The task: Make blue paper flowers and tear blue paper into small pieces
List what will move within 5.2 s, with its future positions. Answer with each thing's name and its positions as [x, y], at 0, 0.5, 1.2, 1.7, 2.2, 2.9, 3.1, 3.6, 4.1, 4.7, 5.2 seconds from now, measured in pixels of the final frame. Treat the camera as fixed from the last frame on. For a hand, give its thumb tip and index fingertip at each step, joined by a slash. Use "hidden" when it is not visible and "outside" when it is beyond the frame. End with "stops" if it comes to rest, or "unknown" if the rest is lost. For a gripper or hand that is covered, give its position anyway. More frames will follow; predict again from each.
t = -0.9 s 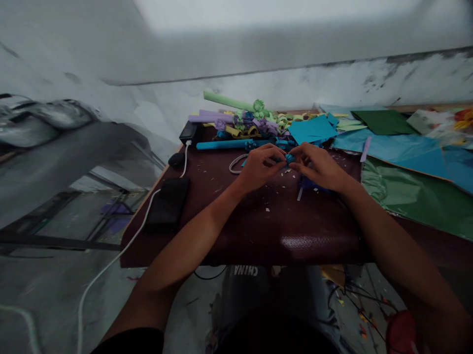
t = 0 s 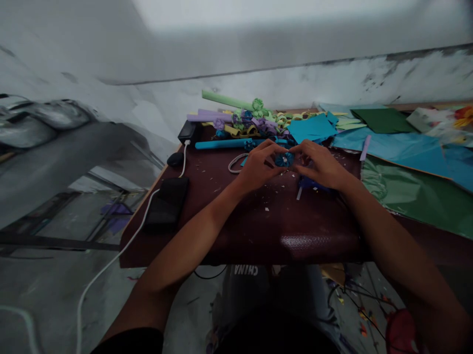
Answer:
blue paper flower: [284, 159] [284, 160] [283, 160] [285, 164] [285, 162] [278, 162] [266, 153] [262, 149] [263, 150] [267, 148] [271, 148]
dark blue glue gun: [310, 184] [310, 184] [310, 184] [310, 184] [310, 184] [310, 184] [310, 184] [310, 184] [349, 147] [317, 151] [318, 153]
left hand: [293, 170]/[289, 153] [291, 169]/[289, 152] [281, 165]/[288, 150] [283, 167]/[291, 151] [293, 175]/[289, 154] [288, 171]/[282, 153] [275, 163]/[270, 143] [273, 159]/[266, 140] [274, 158]/[266, 142] [278, 156]/[270, 142] [281, 158]/[273, 143]
right hand: [290, 168]/[287, 157] [289, 167]/[288, 161] [288, 165]/[298, 172] [289, 169]/[301, 168] [292, 159]/[298, 166] [290, 167]/[288, 165] [296, 157]/[295, 155] [316, 187]/[318, 179] [347, 159]/[342, 162] [301, 163]/[311, 166] [301, 164]/[312, 169]

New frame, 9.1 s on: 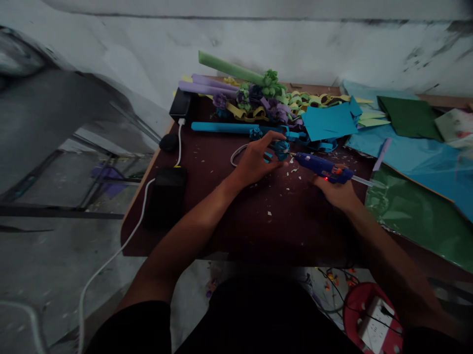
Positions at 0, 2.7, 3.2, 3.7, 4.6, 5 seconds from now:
blue paper flower: [281, 149] hidden [210, 99] [160, 96] [226, 102] [246, 115]
dark blue glue gun: hidden [338, 168] [337, 184] [331, 193] stops
blue paper tube with streamers: [239, 129] [239, 129] [239, 129] [239, 129] [244, 126] [248, 108]

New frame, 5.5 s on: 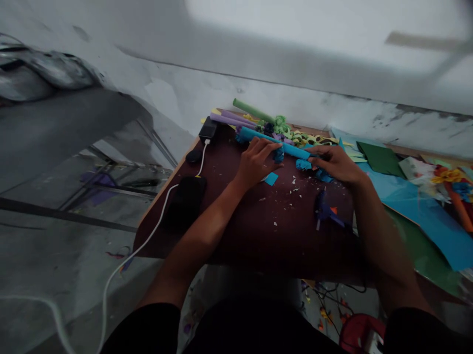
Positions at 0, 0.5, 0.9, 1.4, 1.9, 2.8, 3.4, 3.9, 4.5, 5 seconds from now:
blue paper flower: [279, 155] [288, 164] [286, 166] [283, 162] [284, 167] [286, 166] [283, 167] stops
blue paper tube with streamers: [278, 145] [278, 158] [279, 159] [277, 153] [274, 159] [278, 159] [277, 160] [278, 164] [278, 157] [278, 159]
left hand: [286, 168]/[282, 145] [289, 175]/[292, 155] [289, 176]/[293, 156] [287, 173]/[288, 153] [290, 178]/[292, 157] [288, 169]/[288, 160] [287, 170]/[285, 160] [284, 174]/[289, 160] [283, 168]/[284, 154] [286, 172]/[289, 154]
right hand: [308, 160]/[302, 154] [297, 166]/[287, 161] [293, 167]/[285, 164] [297, 161]/[292, 162] [293, 167]/[285, 165] [294, 167]/[284, 166] [292, 168]/[284, 168] [302, 168]/[294, 167] [303, 167]/[288, 166] [305, 172]/[286, 165]

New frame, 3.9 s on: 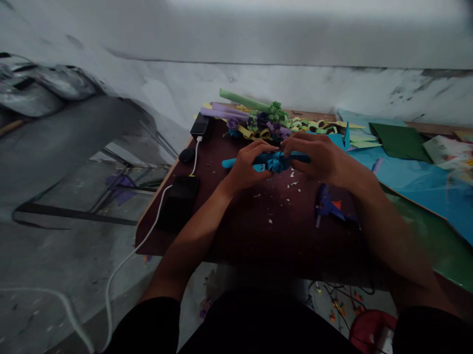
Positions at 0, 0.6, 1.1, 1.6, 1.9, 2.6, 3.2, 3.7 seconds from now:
blue paper flower: [276, 163] [269, 161] [271, 163] [272, 162] [275, 159] [280, 149] [274, 147] [267, 143]
blue paper tube with streamers: [266, 157] [263, 150] [263, 152] [266, 153] [265, 155] [264, 154] [257, 149] [252, 145]
left hand: [276, 168]/[279, 151] [272, 162]/[271, 145] [275, 165]/[275, 145] [275, 165]/[275, 146] [277, 164]/[277, 149] [259, 158]/[265, 145] [251, 154]/[256, 146] [249, 147]/[249, 137]
right hand: [292, 160]/[284, 160] [290, 159]/[275, 159] [295, 165]/[273, 158] [299, 159]/[276, 164] [298, 158]/[277, 157] [294, 148]/[289, 145] [303, 144]/[297, 141] [327, 135]/[320, 130]

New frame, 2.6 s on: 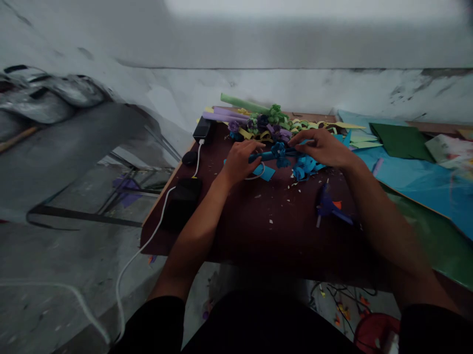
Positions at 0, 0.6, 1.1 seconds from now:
blue paper flower: [279, 150] [274, 148] [267, 144]
blue paper tube with streamers: [264, 155] [258, 150] [252, 146]
left hand: [260, 160]/[265, 146] [252, 155]/[256, 148] [250, 148]/[250, 139]
right hand: [293, 148]/[288, 146] [302, 145]/[296, 142] [323, 136]/[317, 131]

